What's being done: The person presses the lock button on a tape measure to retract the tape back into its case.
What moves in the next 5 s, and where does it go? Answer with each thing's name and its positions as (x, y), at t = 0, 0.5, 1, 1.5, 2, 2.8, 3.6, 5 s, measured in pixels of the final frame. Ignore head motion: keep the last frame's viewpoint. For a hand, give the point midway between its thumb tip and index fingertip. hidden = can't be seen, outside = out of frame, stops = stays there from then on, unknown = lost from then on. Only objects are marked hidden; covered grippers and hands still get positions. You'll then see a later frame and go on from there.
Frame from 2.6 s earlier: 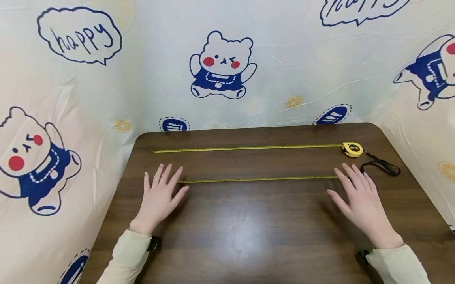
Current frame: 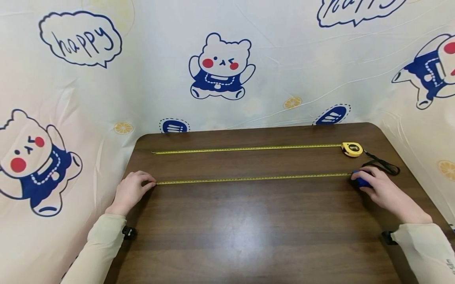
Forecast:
blue tape measure: (361, 180) (363, 178) (364, 178) (357, 178) (349, 177) (335, 178) (320, 179) (296, 181)
left hand: (148, 184) (145, 185) (145, 181) (154, 180) (163, 179) (174, 178) (189, 176) (213, 179)
right hand: (351, 184) (353, 184) (352, 183) (343, 180) (339, 179) (325, 180) (310, 180) (284, 184)

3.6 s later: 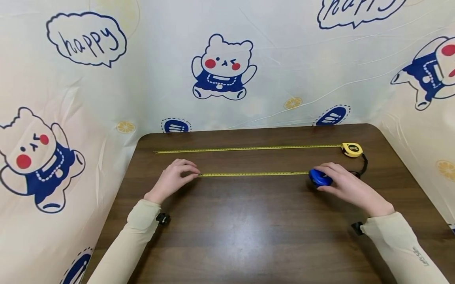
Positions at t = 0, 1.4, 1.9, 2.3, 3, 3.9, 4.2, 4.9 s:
blue tape measure: (321, 178) (296, 181) (290, 182) (285, 182) (277, 185) (275, 185) (274, 185) (279, 186)
left hand: (191, 176) (215, 178) (222, 179) (229, 179) (243, 181) (253, 181) (253, 181) (250, 178)
right hand: (310, 179) (285, 183) (280, 185) (275, 185) (266, 187) (264, 188) (264, 188) (268, 187)

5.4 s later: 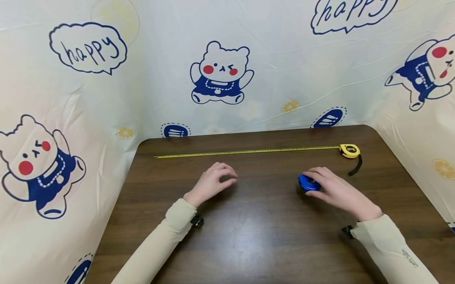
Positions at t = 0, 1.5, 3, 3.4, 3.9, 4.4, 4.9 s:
blue tape measure: (309, 184) (344, 180) stops
yellow tape measure: (349, 151) (349, 151) (349, 149) (349, 149) (349, 151) (352, 154) (362, 152)
left hand: (230, 180) (188, 171) (150, 155) (151, 157) (149, 159) (146, 160) (145, 159)
right hand: (298, 184) (334, 180) (348, 152) (344, 150) (343, 152) (343, 156) (349, 156)

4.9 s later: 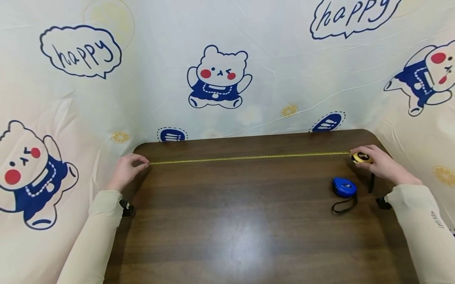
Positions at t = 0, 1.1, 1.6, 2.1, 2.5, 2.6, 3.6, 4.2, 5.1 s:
yellow tape measure: (362, 158) (368, 159) (370, 161) (366, 161) (368, 161) (367, 161) (361, 159) (354, 158) (344, 159)
left hand: (140, 163) (136, 167) (138, 168) (138, 168) (138, 167) (139, 168) (148, 166) (152, 166) (160, 166)
right hand: (348, 161) (356, 165) (356, 164) (353, 166) (355, 163) (355, 162) (347, 160) (341, 160) (332, 160)

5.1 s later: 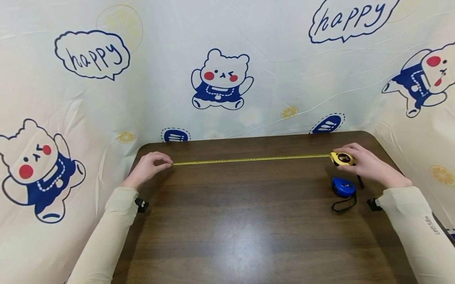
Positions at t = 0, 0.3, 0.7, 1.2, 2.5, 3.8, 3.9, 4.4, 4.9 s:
yellow tape measure: (343, 159) (340, 159) (334, 159) (329, 158) (315, 159) (300, 159) (299, 159) (294, 160) (290, 161)
left hand: (164, 165) (167, 165) (171, 164) (176, 163) (186, 162) (203, 161) (204, 161) (209, 162) (215, 163)
right hand: (331, 160) (328, 161) (323, 160) (318, 160) (303, 161) (287, 161) (286, 161) (282, 162) (277, 164)

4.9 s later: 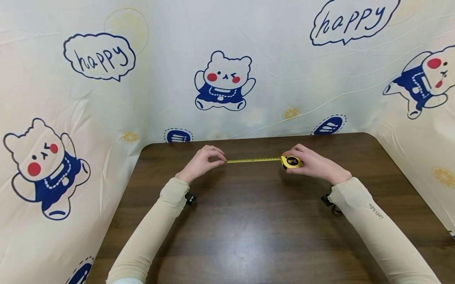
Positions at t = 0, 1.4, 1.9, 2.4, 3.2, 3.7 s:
yellow tape measure: (291, 162) (278, 162) (274, 163) (270, 165) (271, 167) (271, 169)
left hand: (218, 163) (234, 161) (241, 162) (246, 164) (244, 169) (233, 170)
right hand: (279, 164) (266, 166) (261, 167) (258, 169) stops

